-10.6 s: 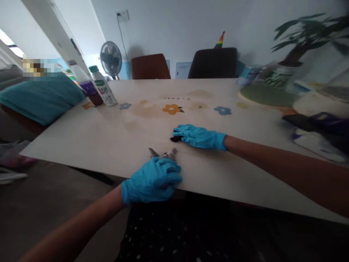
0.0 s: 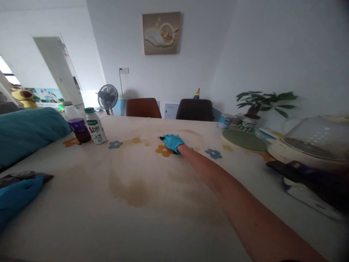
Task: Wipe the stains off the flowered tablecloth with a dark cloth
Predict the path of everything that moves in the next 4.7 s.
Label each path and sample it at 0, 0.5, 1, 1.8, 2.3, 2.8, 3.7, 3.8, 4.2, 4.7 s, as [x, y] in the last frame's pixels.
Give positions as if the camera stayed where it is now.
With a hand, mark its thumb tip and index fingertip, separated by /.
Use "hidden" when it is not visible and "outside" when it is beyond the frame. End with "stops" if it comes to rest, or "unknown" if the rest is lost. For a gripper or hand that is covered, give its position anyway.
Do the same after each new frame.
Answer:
small dark brown cloth: [164, 139] [189, 152] [207, 161] [189, 129] [199, 133] [216, 152] [213, 147] [211, 143] [219, 152] [253, 197]
right hand: [161, 141]/[163, 137] [190, 154]/[185, 150] [248, 163]/[230, 161] [287, 153]/[260, 155] [286, 153]/[261, 156] [282, 153]/[260, 156] [270, 153]/[256, 157] [271, 153]/[256, 157] [269, 153]/[256, 156] [256, 153]/[252, 158]

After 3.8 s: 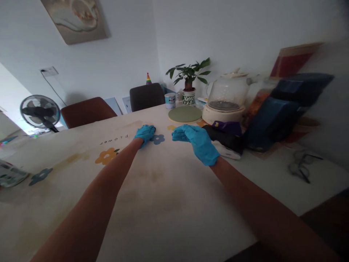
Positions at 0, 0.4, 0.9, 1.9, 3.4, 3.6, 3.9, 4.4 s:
small dark brown cloth: [153, 130] [160, 135] [174, 171] hidden [72, 152] [65, 157] [53, 176] [49, 204]
left hand: [154, 129]/[154, 130] [160, 133]/[160, 136] [174, 173]/[175, 165] unknown
right hand: [179, 126]/[176, 132] [179, 125]/[176, 131] [175, 127]/[175, 133] [176, 131]/[172, 136] [176, 152]/[171, 148] [177, 154]/[171, 149] [176, 153]/[168, 150] [170, 146]/[165, 151]

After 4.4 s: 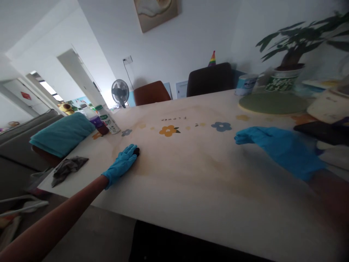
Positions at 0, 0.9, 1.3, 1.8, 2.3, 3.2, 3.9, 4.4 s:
small dark brown cloth: [136, 151] [231, 165] [212, 158] [140, 138] [137, 130] [187, 126] [137, 122] [175, 112]
left hand: [135, 156]/[135, 147] [241, 180]/[232, 153] [212, 163]/[211, 154] [141, 139]/[140, 136] [138, 130]/[137, 132] [187, 128]/[185, 124] [142, 122]/[137, 123] [178, 114]/[174, 112]
right hand: [249, 136]/[237, 141] [244, 136]/[237, 142] [240, 137]/[236, 143] [244, 139]/[237, 146] [244, 140]/[236, 144] [246, 139]/[238, 144] [251, 137]/[242, 143] unknown

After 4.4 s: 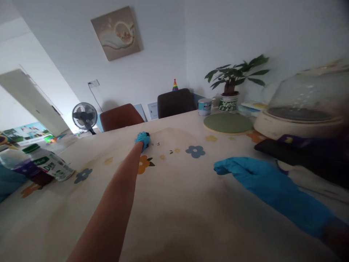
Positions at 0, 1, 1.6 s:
small dark brown cloth: [147, 135] [181, 158] [127, 172]
left hand: [151, 137]/[146, 136] [180, 162]/[180, 155] [130, 165]/[133, 159]

